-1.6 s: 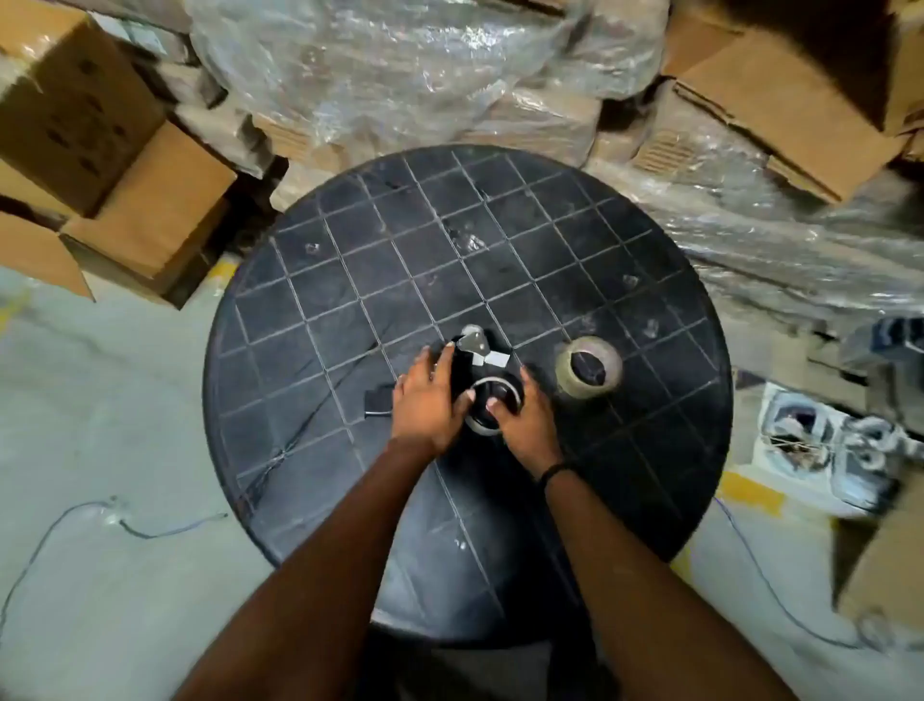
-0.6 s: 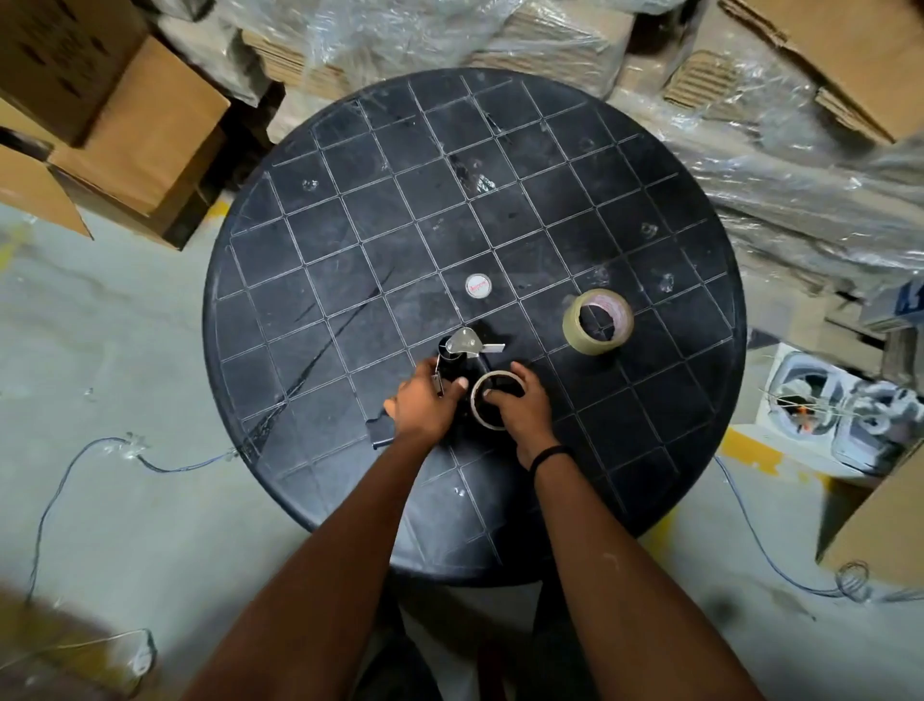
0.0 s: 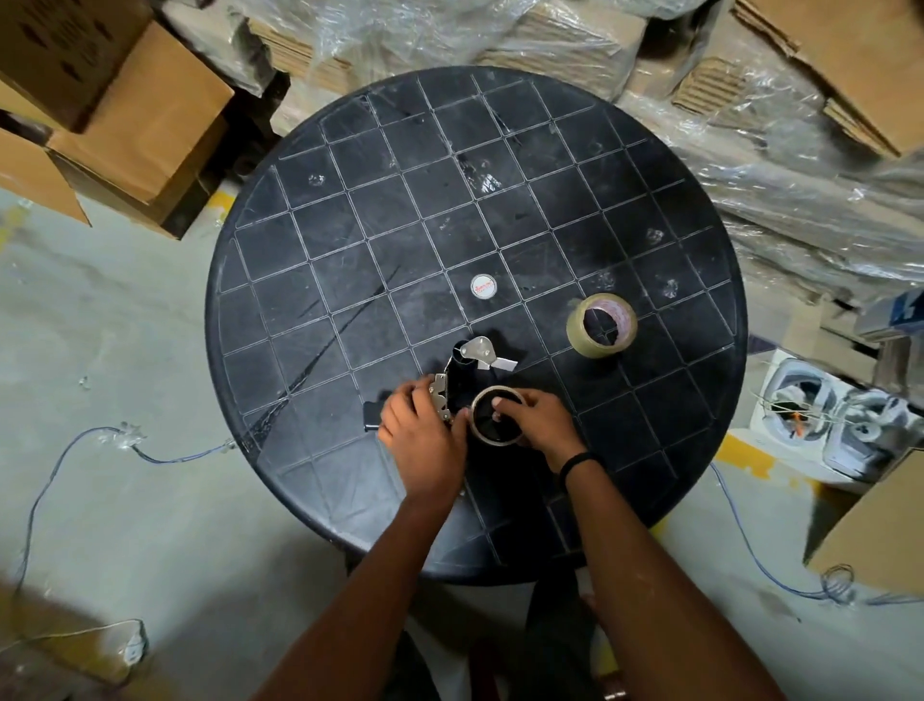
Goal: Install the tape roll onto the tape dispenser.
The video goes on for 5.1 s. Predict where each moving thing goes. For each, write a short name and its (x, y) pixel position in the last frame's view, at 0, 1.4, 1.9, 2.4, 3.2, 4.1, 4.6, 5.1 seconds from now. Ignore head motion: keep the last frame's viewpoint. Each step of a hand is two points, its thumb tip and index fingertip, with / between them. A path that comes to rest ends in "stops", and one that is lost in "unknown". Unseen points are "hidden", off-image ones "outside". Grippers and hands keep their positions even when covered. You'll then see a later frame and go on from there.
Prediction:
left hand: (465, 412)/(427, 388) (482, 441)/(484, 387) (449, 435)/(480, 362) (490, 438)/(477, 355) (457, 398)/(477, 347) (490, 411)/(486, 384) (491, 404)/(484, 394) (486, 395)/(486, 377)
right hand: (488, 405)/(494, 403) (489, 453)/(491, 389) (483, 446)/(480, 405) (480, 446)/(480, 391) (484, 439)/(478, 393) (495, 425)/(510, 395) (497, 420)/(501, 420) (515, 411)/(525, 392)

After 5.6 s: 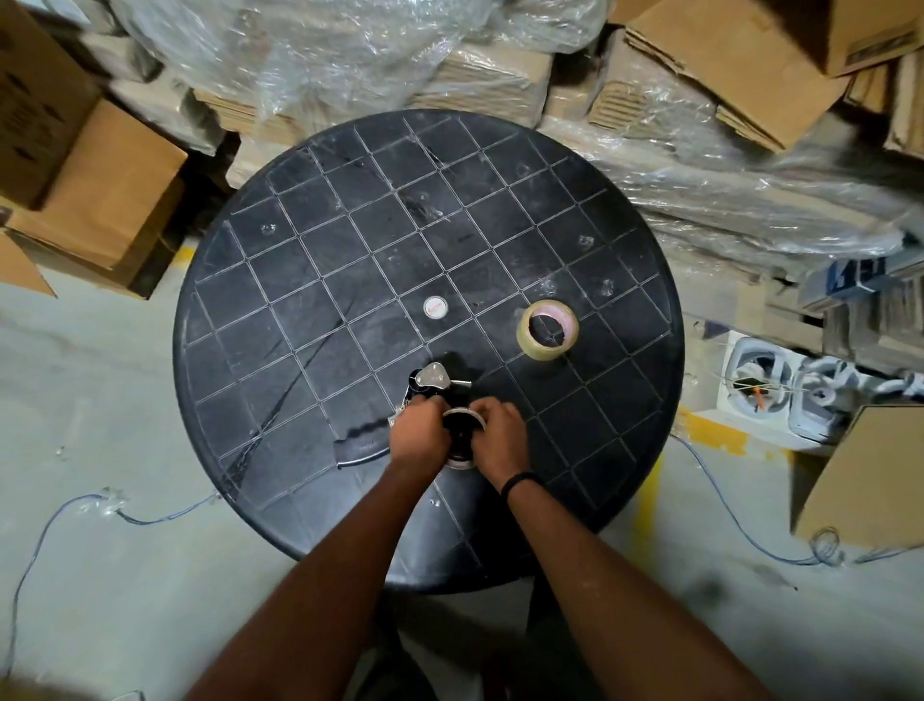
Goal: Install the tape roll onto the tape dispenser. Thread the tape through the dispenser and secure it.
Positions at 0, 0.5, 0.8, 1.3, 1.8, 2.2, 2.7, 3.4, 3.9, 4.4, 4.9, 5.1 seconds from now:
empty white tape core: (461, 437) (453, 413) (463, 401) (546, 372) (515, 368) (507, 372) (514, 392) (529, 391) stops
yellowish clear tape roll: (547, 330) (547, 330) (547, 330) (547, 330) (547, 330) (547, 330) (547, 330) (547, 330) (537, 323) (439, 394) (443, 397) (432, 384)
left hand: (440, 424)/(442, 415) (440, 413)/(441, 391) (455, 421)/(457, 365) (477, 423)/(480, 367) (494, 370)/(487, 347) (500, 391)/(480, 356) (522, 430)/(514, 372) (487, 436)/(479, 378) (459, 448)/(450, 412) (412, 409)/(411, 400) (408, 419)/(405, 422) (406, 417)/(403, 423)
right hand: (479, 433)/(470, 415) (459, 430)/(462, 384) (472, 424)/(467, 381) (551, 392)/(548, 365) (499, 402)/(553, 334) (496, 409)/(507, 367) (514, 434)/(514, 404) (511, 371)/(546, 355) (516, 345)/(564, 294) (428, 432)/(461, 358) (427, 433)/(467, 370) (418, 420)/(453, 353)

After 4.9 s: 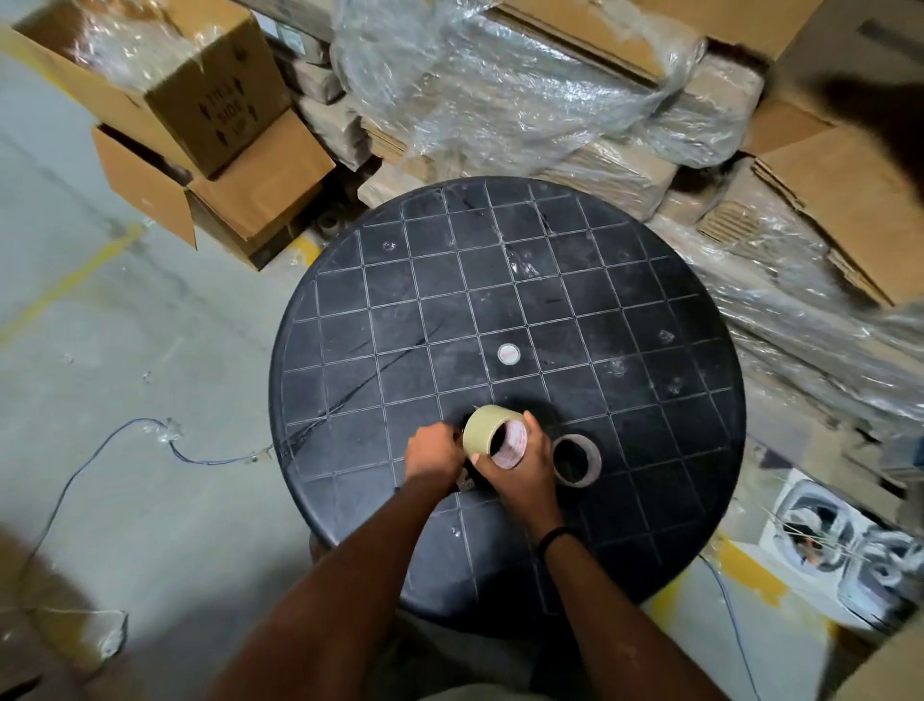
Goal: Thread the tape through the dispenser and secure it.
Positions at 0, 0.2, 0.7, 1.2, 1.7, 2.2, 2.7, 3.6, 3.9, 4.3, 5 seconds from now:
yellowish clear tape roll: (495, 437) (491, 422) (516, 458) (516, 466) (515, 465) (524, 465) (524, 463) (520, 465) (530, 462) (525, 458) (513, 459)
left hand: (460, 445)/(454, 447) (458, 444)/(453, 448) (473, 449)/(463, 420) (467, 486)/(463, 441) (469, 462)/(457, 427) (461, 433)/(457, 432) (404, 446)/(404, 429) (468, 521)/(460, 457) (503, 454)/(509, 478) (518, 476)/(514, 476) (507, 475)/(503, 439)
right hand: (474, 464)/(526, 419) (472, 449)/(519, 400) (499, 490)/(527, 427) (501, 503)/(533, 440) (485, 471)/(528, 411) (479, 448)/(467, 411) (474, 448)/(468, 410) (504, 508)/(543, 440) (509, 503)/(559, 436) (512, 494)/(540, 423) (512, 473)/(509, 434)

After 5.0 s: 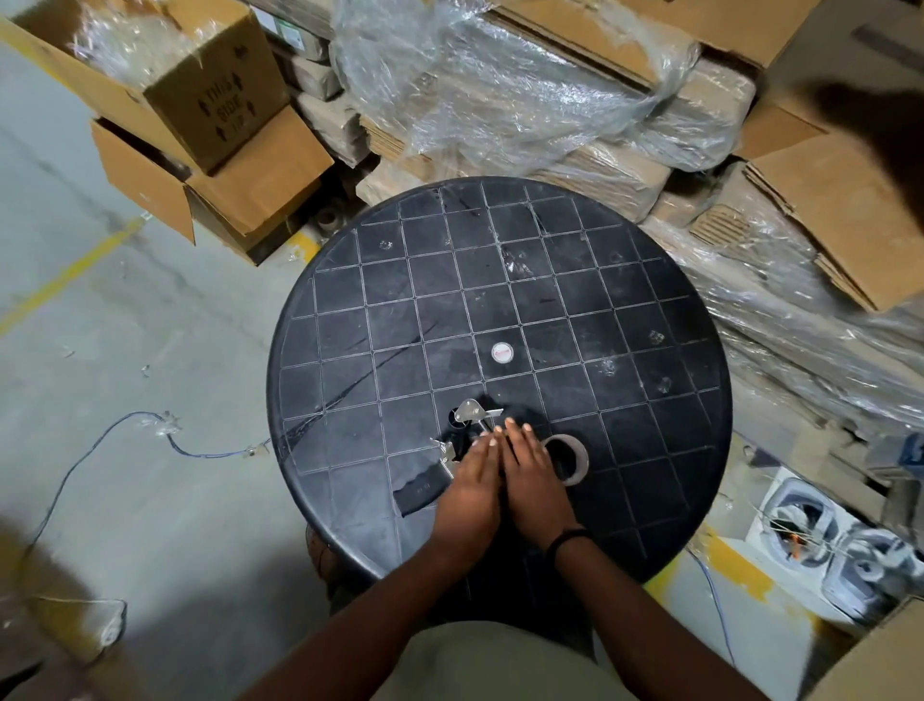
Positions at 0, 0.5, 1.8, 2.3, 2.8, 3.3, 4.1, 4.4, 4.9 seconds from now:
black and metal tape dispenser: (462, 447) (462, 447) (462, 447) (462, 447) (462, 447) (459, 449) (510, 492) (520, 502) (504, 499)
yellowish clear tape roll: (504, 455) (507, 457) (505, 454) (503, 457) (503, 452) (499, 442) (521, 492) (523, 501) (507, 498)
left hand: (498, 471)/(495, 435) (512, 500)/(507, 478) (503, 495)/(505, 466) (505, 487)/(507, 453) (501, 475)/(504, 431) (453, 475)/(430, 441) (489, 563)/(499, 541) (505, 601)/(521, 559) (509, 596)/(493, 537)
right hand: (503, 469)/(501, 431) (523, 474)/(522, 431) (521, 462)/(516, 428) (521, 464)/(516, 430) (510, 462)/(509, 430) (478, 447)/(493, 421) (520, 510)/(525, 472) (532, 529)/(526, 506) (527, 518)/(530, 501)

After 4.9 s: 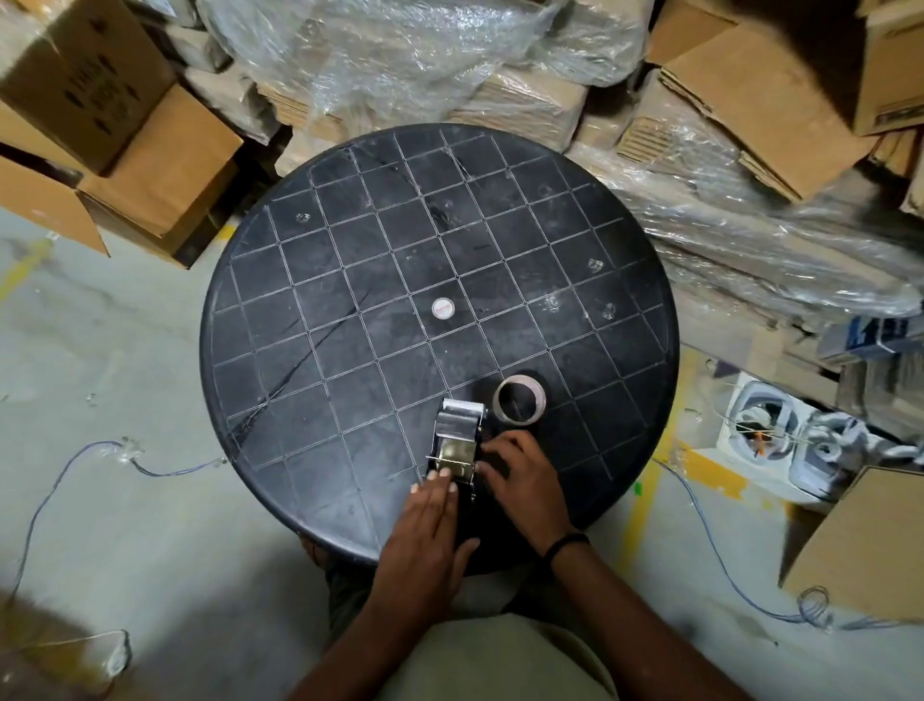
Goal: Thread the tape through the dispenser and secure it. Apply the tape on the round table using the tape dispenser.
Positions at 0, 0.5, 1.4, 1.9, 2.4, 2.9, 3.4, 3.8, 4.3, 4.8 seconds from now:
black and metal tape dispenser: (455, 451) (444, 446) (428, 404) (455, 421) (452, 426) (458, 433) (461, 438) (461, 432) stops
yellowish clear tape roll: (458, 449) (448, 444) (433, 400) (458, 414) (454, 420) (460, 427) stops
left hand: (472, 542)/(450, 489) (447, 526)/(444, 483) (419, 508)/(427, 456) (433, 533)/(451, 495) (430, 546)/(448, 489) (441, 511)/(453, 499) (445, 513)/(453, 493) (454, 548)/(457, 527) stops
right hand: (481, 464)/(482, 447) (449, 449)/(455, 444) (453, 410)/(447, 400) (476, 431)/(470, 424) (472, 434)/(470, 427) (473, 424)/(470, 423) (481, 424)/(480, 425) (480, 427)/(462, 410) (487, 420)/(477, 418) (493, 425)/(480, 424)

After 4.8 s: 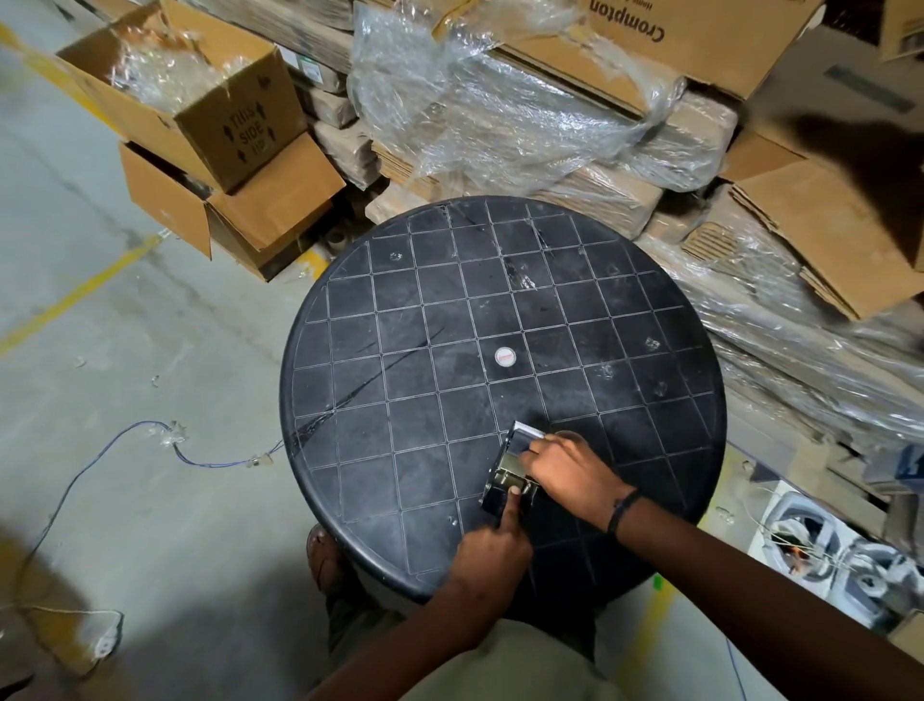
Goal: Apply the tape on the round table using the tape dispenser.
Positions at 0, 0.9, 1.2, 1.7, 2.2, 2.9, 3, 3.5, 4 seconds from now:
left hand: (492, 586)/(500, 567) (495, 581)/(501, 557) (497, 584)/(503, 559) (500, 588)/(502, 565) (494, 598)/(499, 565) (481, 605)/(492, 574) (484, 569)/(497, 540) (484, 558)/(507, 500) (498, 529)/(497, 455)
right hand: (548, 470)/(534, 467) (536, 448)/(539, 444) (540, 446)/(538, 451) (551, 460)/(545, 464) (527, 448)/(533, 444) (535, 461)/(548, 464) (541, 450)/(553, 456) (516, 436)/(519, 441) (510, 430)/(518, 429)

